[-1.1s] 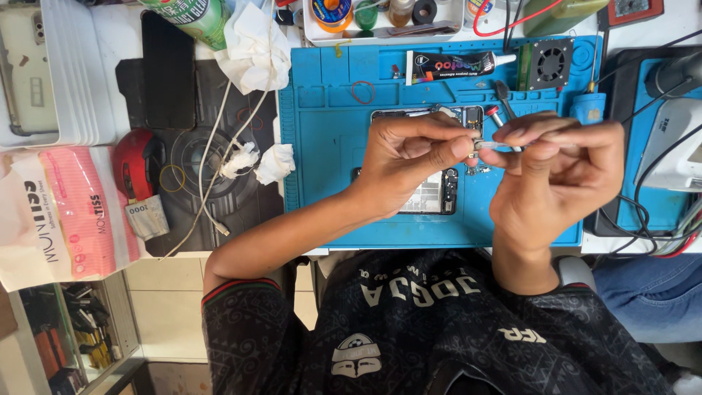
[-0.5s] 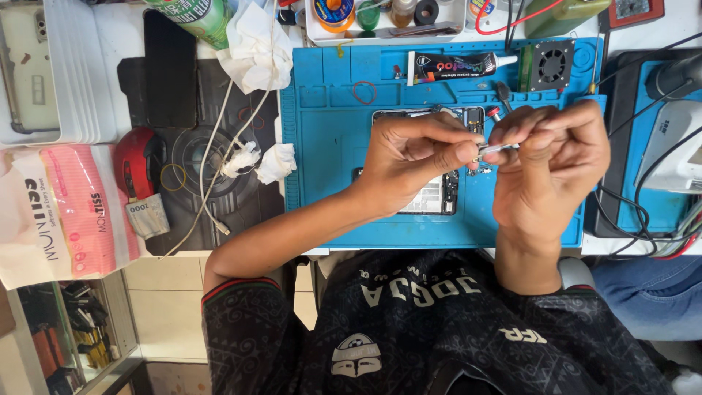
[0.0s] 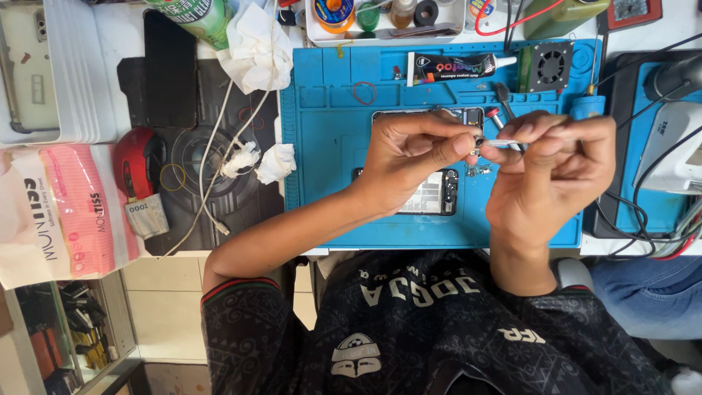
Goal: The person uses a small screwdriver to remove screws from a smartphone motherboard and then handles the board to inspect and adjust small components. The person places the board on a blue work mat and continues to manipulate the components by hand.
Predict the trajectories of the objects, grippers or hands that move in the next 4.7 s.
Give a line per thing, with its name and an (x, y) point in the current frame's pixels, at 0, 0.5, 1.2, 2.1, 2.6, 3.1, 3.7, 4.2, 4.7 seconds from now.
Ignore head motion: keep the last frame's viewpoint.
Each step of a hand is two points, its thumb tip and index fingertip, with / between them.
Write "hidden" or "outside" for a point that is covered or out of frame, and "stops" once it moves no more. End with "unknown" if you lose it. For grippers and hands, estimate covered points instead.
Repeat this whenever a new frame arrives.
tiny phone camera module: (478, 143) (474, 142) (479, 148) (475, 142) (478, 146) (479, 145) (473, 120) (444, 92) (431, 128)
small white cotton swab: (501, 143) (494, 142) (499, 146) (498, 143) (499, 144) (501, 144) (491, 119) (436, 128) hidden
left hand: (464, 147)/(474, 135) (461, 142)/(470, 137) (466, 151)/(473, 141) (460, 142)/(470, 135) (466, 151)/(475, 142) (466, 148)/(474, 139) (460, 126)/(468, 117) (433, 96)/(447, 74) (415, 133)/(430, 115)
right hand: (542, 135)/(549, 143) (529, 136)/(548, 136) (543, 128)/(537, 135) (532, 133)/(546, 137) (539, 125)/(541, 133) (548, 126)/(545, 132) (538, 108)/(535, 110) (447, 120)/(451, 116) (433, 138)/(440, 120)

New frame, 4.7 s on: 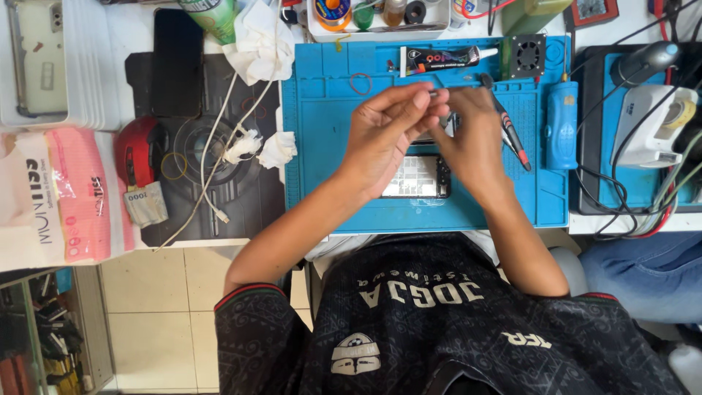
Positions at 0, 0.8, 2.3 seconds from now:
tiny phone camera module: (432, 95) (455, 122) hidden
left hand: (418, 100)/(430, 86) (441, 127)/(449, 114) (422, 112)/(420, 98)
right hand: (432, 116)/(438, 97) (450, 131)/(459, 121) (463, 144)/(464, 123)

